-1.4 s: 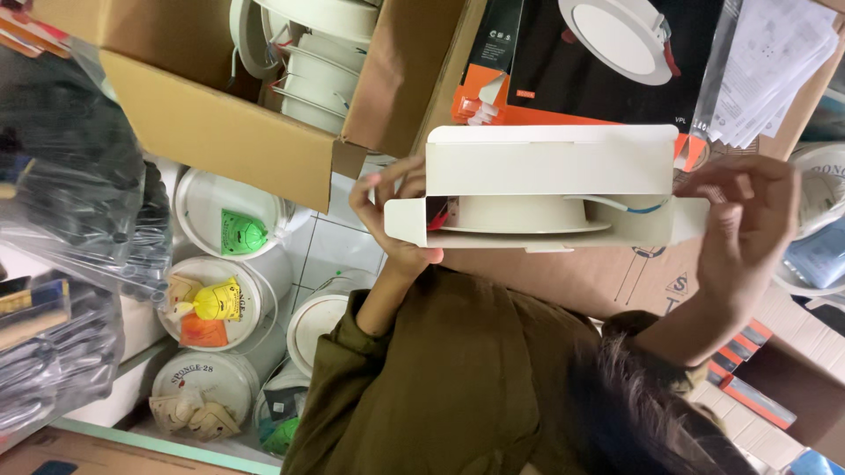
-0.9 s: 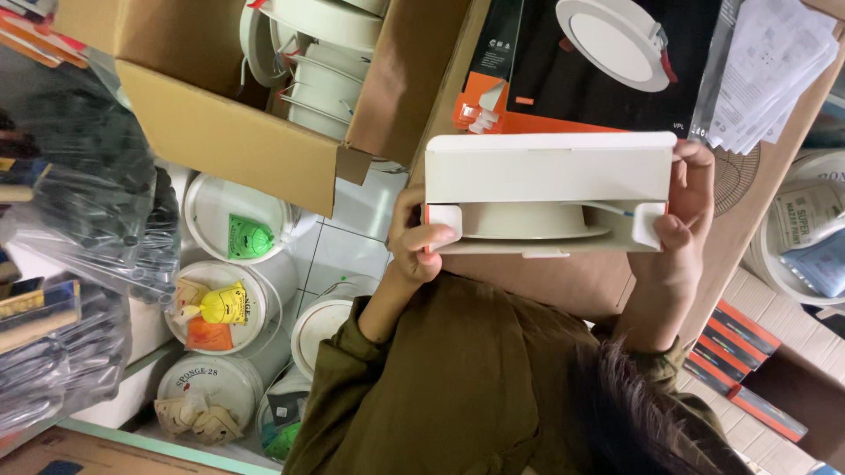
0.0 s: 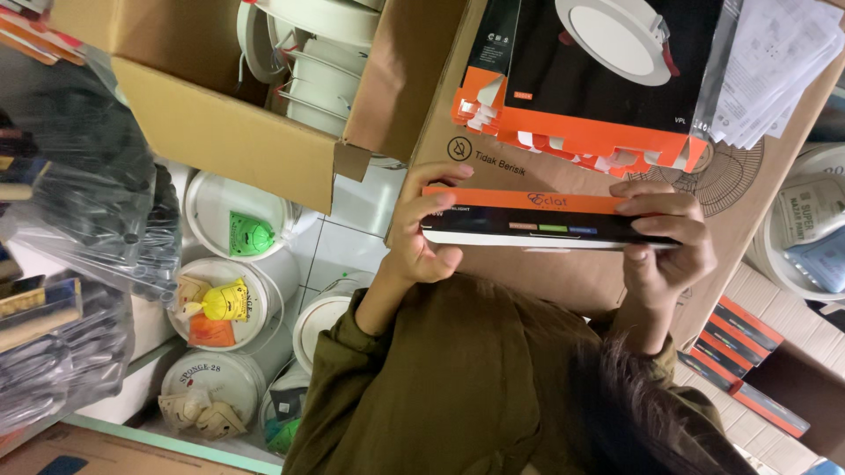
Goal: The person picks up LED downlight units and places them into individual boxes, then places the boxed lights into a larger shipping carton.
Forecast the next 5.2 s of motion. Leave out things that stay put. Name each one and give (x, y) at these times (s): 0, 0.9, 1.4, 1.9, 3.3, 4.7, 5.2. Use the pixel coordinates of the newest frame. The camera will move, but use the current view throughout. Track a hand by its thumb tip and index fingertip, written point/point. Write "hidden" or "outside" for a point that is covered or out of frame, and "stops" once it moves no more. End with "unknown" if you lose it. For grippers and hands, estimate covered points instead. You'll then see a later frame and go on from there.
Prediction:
orange and black downlight box: (548, 219) (549, 201) (544, 218) (538, 220) (513, 274) (537, 252) (540, 247)
left hand: (460, 252)/(449, 195) (457, 216)/(465, 209) (469, 259)/(467, 232) (470, 245)/(457, 227) (485, 360)/(466, 289) (447, 267)/(439, 217) (452, 259)/(445, 209)
right hand: (629, 249)/(640, 222) (614, 238)/(618, 231) (583, 251)/(598, 242) (534, 259)/(545, 256) (564, 331)/(569, 240) (746, 134)/(798, 59) (742, 111)/(738, 100)

